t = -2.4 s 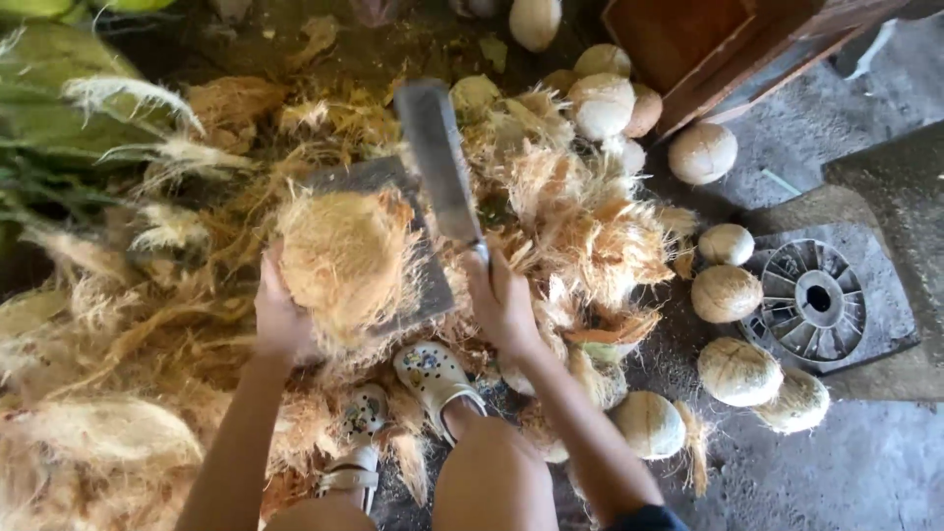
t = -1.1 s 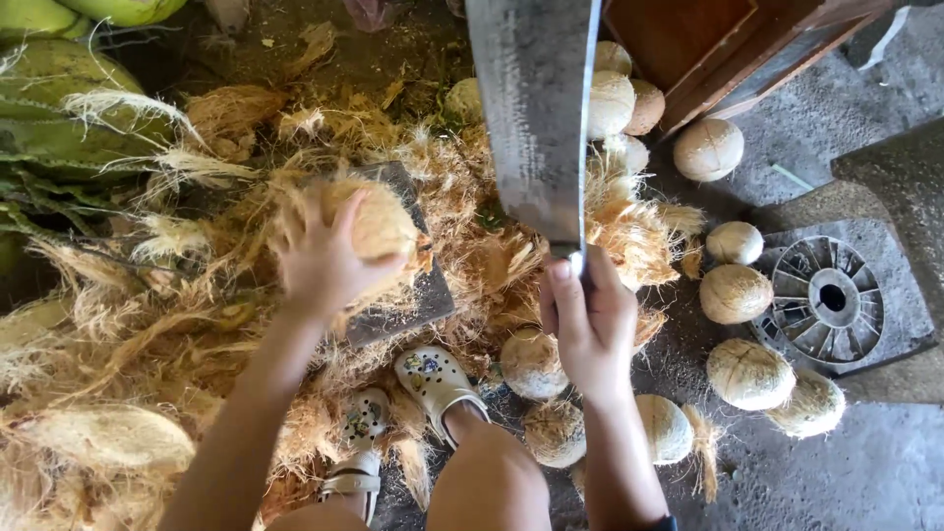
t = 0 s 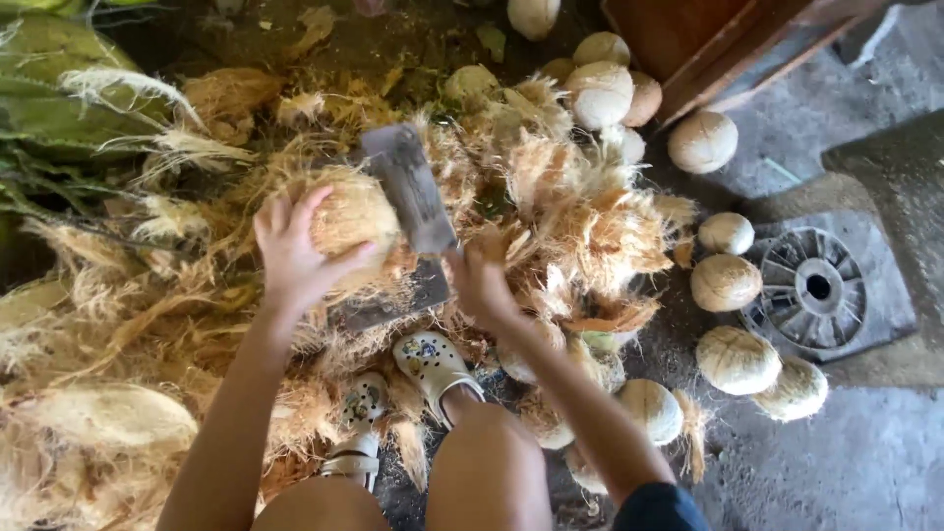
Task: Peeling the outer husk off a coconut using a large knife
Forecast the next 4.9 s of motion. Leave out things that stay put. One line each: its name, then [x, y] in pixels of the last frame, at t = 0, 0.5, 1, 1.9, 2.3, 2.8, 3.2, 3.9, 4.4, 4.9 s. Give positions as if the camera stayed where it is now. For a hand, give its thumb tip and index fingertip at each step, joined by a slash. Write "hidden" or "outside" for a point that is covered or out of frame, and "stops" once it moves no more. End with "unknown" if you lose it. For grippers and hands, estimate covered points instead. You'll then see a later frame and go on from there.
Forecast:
large steel cleaver: [411, 192] [457, 129] [419, 220] [441, 170] [440, 183] [443, 189] [517, 102] [455, 112] [406, 202] [407, 183]
coconut with shaggy tan husk: [348, 229] [352, 228] [347, 222] [356, 221] [359, 218] [360, 179] [359, 231] [346, 233] [342, 234] [339, 237]
left hand: [373, 245]/[329, 183] [376, 244]/[333, 190] [374, 245]/[331, 188] [390, 281]/[382, 198] [348, 287]/[375, 175] [365, 206]/[313, 127] [378, 266]/[325, 188] [366, 258]/[311, 192] [362, 266]/[306, 201] [353, 272]/[296, 208]
right hand: [475, 243]/[471, 252] [484, 227]/[478, 236] [425, 280]/[447, 274] [445, 229]/[452, 242] [443, 240]/[448, 263] [445, 247]/[443, 268] [514, 241]/[501, 242] [482, 225]/[471, 244] [416, 269]/[434, 250] [474, 237]/[453, 261]

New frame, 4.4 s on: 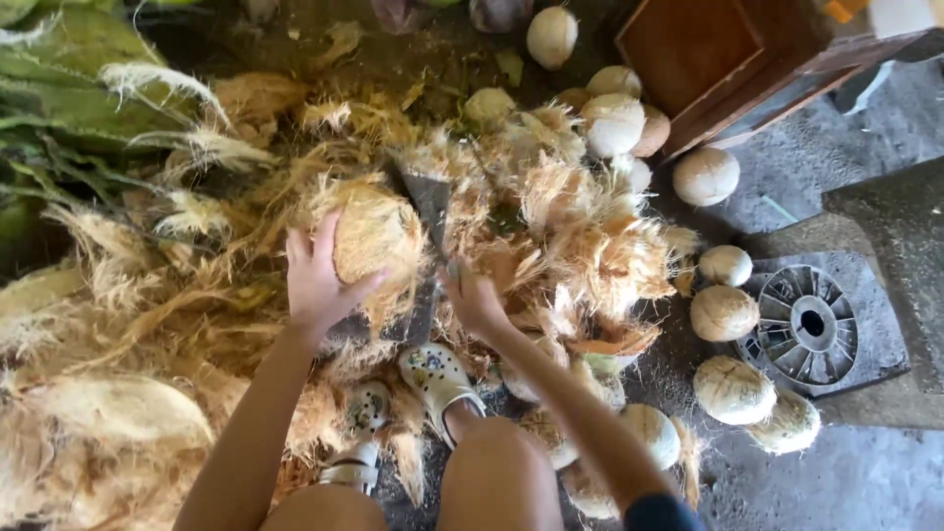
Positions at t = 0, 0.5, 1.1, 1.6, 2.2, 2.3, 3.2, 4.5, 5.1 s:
large steel cleaver: [428, 214] [433, 196] [578, 125] [438, 181] [467, 181] [473, 204] [510, 225] [431, 153] [762, 177]
coconut with shaggy tan husk: [369, 240] [365, 243] [383, 241] [370, 246] [365, 247] [370, 245] [363, 231] [378, 245] [335, 227]
left hand: [386, 273]/[338, 206] [376, 279]/[327, 213] [392, 290]/[363, 203] [372, 288]/[348, 209] [366, 293]/[336, 215] [371, 287]/[345, 212] [363, 266]/[330, 193] [371, 200]/[374, 194] [310, 193]/[293, 181]
right hand: [434, 280]/[450, 263] [493, 252]/[471, 275] [567, 258]/[536, 272] [463, 269]/[458, 282] [487, 261]/[470, 289] [458, 282]/[451, 302] [504, 299]/[506, 313] [418, 285]/[431, 274] [627, 275]/[647, 280]

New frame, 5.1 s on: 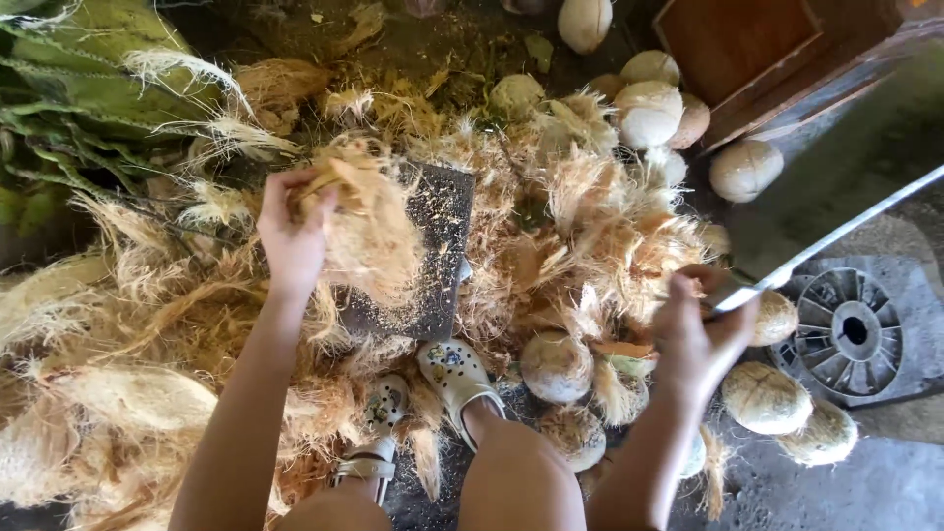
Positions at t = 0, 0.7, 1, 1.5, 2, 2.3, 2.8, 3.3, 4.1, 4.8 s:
large steel cleaver: [841, 177] [444, 129] [466, 175] [483, 183] [409, 171] [421, 200] [501, 260] [443, 165] [444, 195] [652, 258]
coconut with shaggy tan husk: [361, 221] [388, 245] [395, 247] [391, 255] [360, 244] [345, 229] [352, 221] [380, 223] [378, 239] [376, 248]
left hand: [337, 185]/[319, 173] [414, 236]/[394, 218] [406, 234]/[391, 217] [399, 245]/[399, 217] [374, 201]/[374, 201] [332, 189]/[329, 172] [328, 163]/[345, 150] [388, 163]/[373, 173] [394, 181]/[385, 180] [377, 219]/[363, 171]
right hand: [673, 280]/[696, 286] [422, 222]/[453, 213] [444, 240]/[448, 242] [449, 295]/[465, 278] [388, 280]/[410, 263] [422, 304]/[434, 287] [494, 353]/[505, 352] [439, 252]/[437, 253] [441, 294]/[447, 293] [632, 342]/[637, 348]

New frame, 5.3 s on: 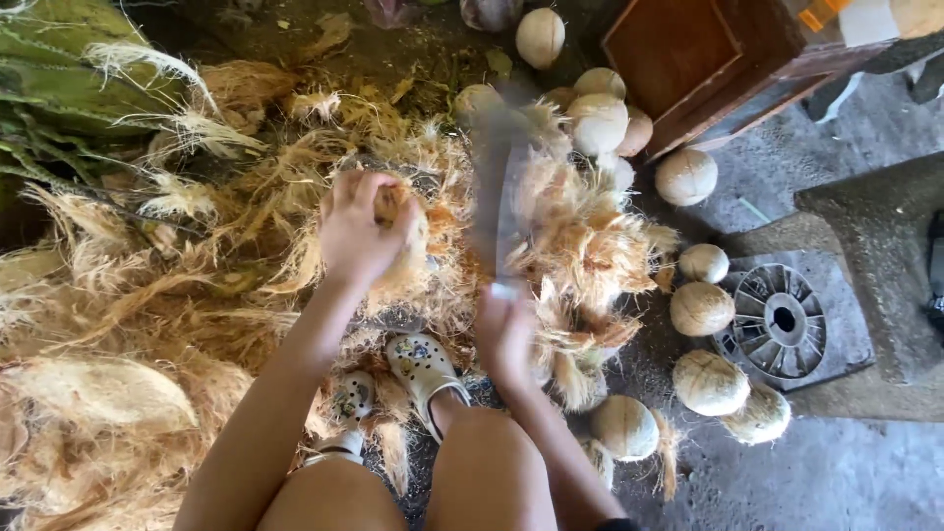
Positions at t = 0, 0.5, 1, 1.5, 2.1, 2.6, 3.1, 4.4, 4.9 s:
large steel cleaver: [501, 192] [435, 176] [529, 141] [418, 193] [436, 179] [419, 130] [398, 166] [391, 180] [458, 150]
coconut with shaggy tan husk: [383, 236] [378, 232] [377, 240] [374, 242] [365, 236] [360, 236] [359, 241] [348, 248] [348, 244]
left hand: [409, 200]/[391, 183] [401, 190]/[379, 173] [388, 200]/[363, 180] [397, 197]/[373, 176] [355, 187]/[330, 175] [351, 185]/[328, 175] [349, 189]/[328, 178] [349, 204]/[324, 191] [340, 213]/[314, 197]
right hand: [475, 304]/[473, 315] [467, 254]/[472, 271] [461, 278]/[459, 287] [439, 262]/[456, 269] [460, 266]/[444, 292] [459, 239]/[448, 245] [419, 253]/[431, 269] [440, 261]/[443, 275] [469, 243]/[453, 250]

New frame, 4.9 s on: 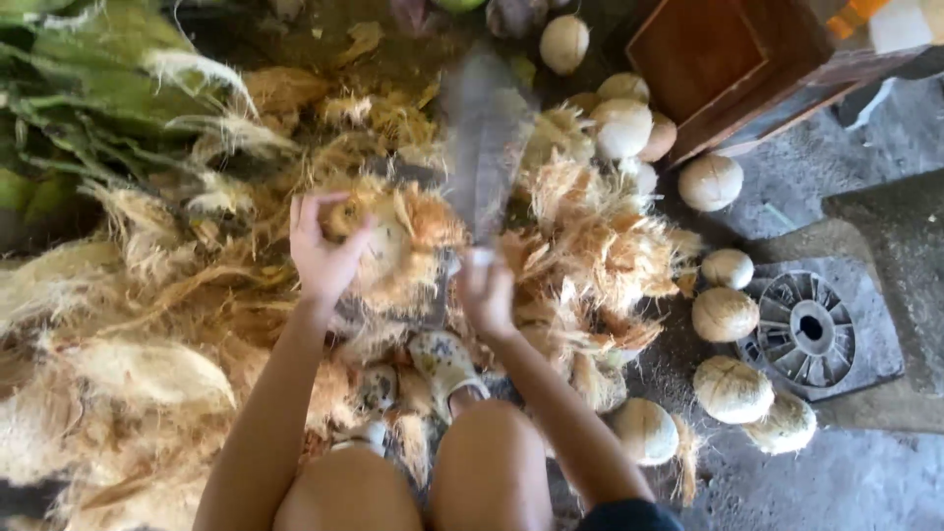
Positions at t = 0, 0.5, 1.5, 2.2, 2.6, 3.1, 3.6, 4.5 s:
large steel cleaver: [481, 155] [417, 182] [490, 249] stops
coconut with shaggy tan husk: [378, 245] [385, 248] [365, 243] [382, 244] [385, 245] [373, 232] [382, 223] [376, 239]
clump of tan husk fibre: hidden hidden hidden hidden [417, 300] [551, 308] hidden hidden
left hand: [370, 216]/[346, 200] [402, 228]/[375, 210] [382, 289]/[388, 238] [397, 201]/[390, 204] [400, 213]/[394, 212] [372, 187]/[369, 183] [422, 228]/[413, 197] [431, 218]/[437, 226]
right hand: [491, 244]/[475, 250] [458, 255]/[461, 263] [406, 243]/[416, 244] [405, 256]/[406, 271] [426, 290]/[437, 304] [561, 366]/[573, 356] [468, 296]/[481, 252] [394, 285]/[412, 218]

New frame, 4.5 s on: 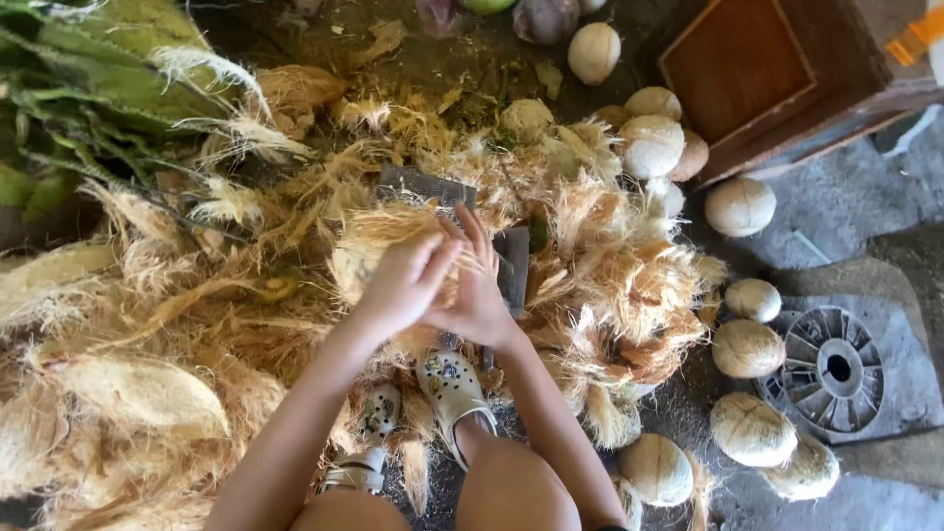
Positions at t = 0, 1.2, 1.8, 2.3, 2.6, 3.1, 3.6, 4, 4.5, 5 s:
coconut with shaggy tan husk: [392, 263] [411, 279] [398, 283] [399, 280] [398, 271] [397, 273] [395, 281] [402, 282] [401, 276] [400, 264]
strip of tan husk fibre: hidden hidden [446, 300] [464, 330] [719, 338] hidden hidden hidden hidden hidden
left hand: [455, 247]/[460, 254] [399, 236]/[405, 233] [428, 229]/[423, 228] [417, 217]/[416, 218] [431, 198]/[423, 210] [417, 214]/[427, 209] [444, 247]/[449, 234] [444, 227]/[458, 215] [414, 201]/[430, 169] [373, 284]/[366, 221]
right hand: [408, 310]/[431, 237] [406, 244]/[418, 212] [485, 246]/[484, 289] [496, 308]/[492, 345] [701, 333]/[714, 333] [416, 290]/[441, 295] [470, 313]/[472, 337] [552, 306]/[636, 259] [450, 242]/[442, 263] [426, 265]/[431, 217]

